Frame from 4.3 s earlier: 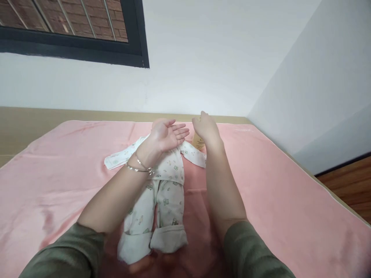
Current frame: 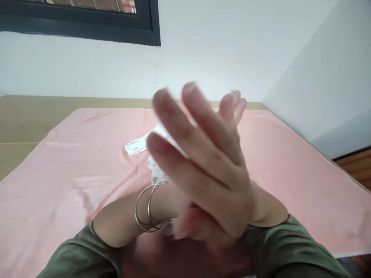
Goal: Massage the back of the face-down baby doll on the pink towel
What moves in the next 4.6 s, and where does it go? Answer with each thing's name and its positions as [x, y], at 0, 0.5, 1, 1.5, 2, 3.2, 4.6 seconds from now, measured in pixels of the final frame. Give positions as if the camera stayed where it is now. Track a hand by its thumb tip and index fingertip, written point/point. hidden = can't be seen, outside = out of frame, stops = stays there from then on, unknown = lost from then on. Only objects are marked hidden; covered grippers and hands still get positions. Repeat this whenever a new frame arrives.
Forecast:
baby doll in white patterned pajamas: [159, 164] [159, 164] [159, 164] [159, 164] [159, 164] [181, 165] [183, 164]
right hand: [149, 198]/[99, 188] [141, 194]/[126, 141] [215, 105]/[194, 66] [155, 154]/[143, 108] [182, 117]/[173, 109] [177, 127]/[183, 118] [172, 132]/[169, 122]

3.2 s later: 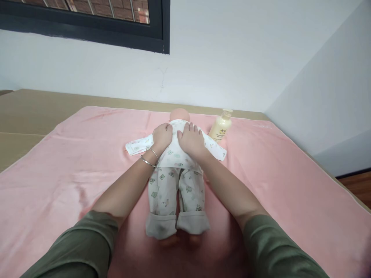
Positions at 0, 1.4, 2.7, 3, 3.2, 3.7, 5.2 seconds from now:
left hand: [169, 125]/[172, 129] [167, 125]/[171, 129] [172, 126]/[174, 130] [177, 133]/[178, 134] [175, 130]/[175, 134] [171, 139]/[173, 141] [174, 125]/[174, 130]
right hand: [178, 131]/[185, 123] [173, 135]/[170, 126] [176, 136]/[180, 126] [182, 126]/[186, 124] [181, 131]/[185, 129] [181, 128]/[184, 128] [178, 132]/[183, 126]

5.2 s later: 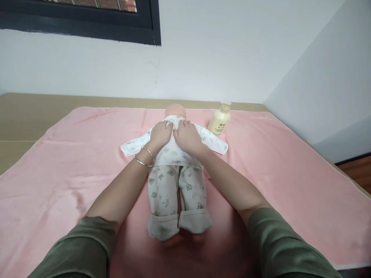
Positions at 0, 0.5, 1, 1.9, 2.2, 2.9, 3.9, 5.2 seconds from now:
right hand: [175, 129]/[180, 122] [177, 124]/[180, 119] [175, 125]/[179, 120] [177, 125]/[179, 124] [178, 125]/[182, 123] [179, 127]/[182, 128] [180, 132]/[180, 133] [177, 125]/[181, 118]

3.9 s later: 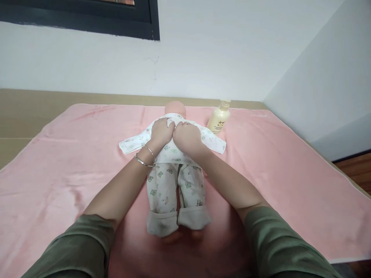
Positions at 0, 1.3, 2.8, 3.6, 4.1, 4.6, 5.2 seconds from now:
left hand: [171, 121]/[171, 123] [171, 121]/[170, 122] [172, 126]/[172, 127] [173, 127]/[174, 130] [171, 120]/[171, 126] [171, 122]/[170, 125] [170, 121]/[169, 123]
right hand: [179, 130]/[179, 130] [176, 123]/[180, 116] [176, 123]/[179, 116] [177, 120]/[180, 122] [176, 124]/[179, 126] [176, 122]/[182, 122] [175, 121]/[180, 118]

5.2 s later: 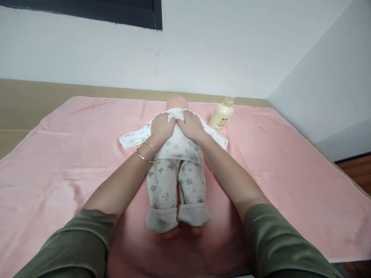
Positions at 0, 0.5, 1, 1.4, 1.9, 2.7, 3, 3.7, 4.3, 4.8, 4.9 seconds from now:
left hand: [172, 117]/[171, 118] [172, 117]/[171, 118] [174, 122]/[172, 125] [171, 116]/[171, 122] [172, 121]/[170, 125] [171, 120]/[170, 126] [170, 117]/[170, 123] [172, 116]/[172, 121] [173, 116]/[171, 115] stops
right hand: [177, 117]/[182, 113] [177, 117]/[181, 113] [178, 118]/[180, 113] [175, 122]/[180, 120] [178, 118]/[181, 114] [176, 121]/[181, 117] [175, 123]/[179, 121] [176, 125]/[179, 123] [177, 117]/[182, 114] stops

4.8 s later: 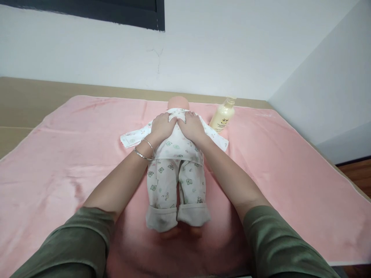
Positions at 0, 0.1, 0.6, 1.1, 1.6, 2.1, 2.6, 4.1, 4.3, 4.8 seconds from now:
left hand: [174, 116]/[172, 116] [174, 116]/[172, 116] [175, 124]/[174, 127] [175, 119]/[171, 124] [174, 118]/[172, 125] [175, 121]/[173, 126] [171, 117]/[172, 120] [170, 114]/[173, 119] [172, 115]/[173, 120] [172, 117]/[173, 118]
right hand: [179, 117]/[184, 114] [179, 117]/[183, 114] [180, 118]/[181, 117] [179, 118]/[181, 118] [179, 120]/[183, 118] [180, 117]/[182, 115] [178, 119]/[180, 114] [173, 126]/[176, 114] [176, 121]/[177, 112] [179, 118]/[184, 115]

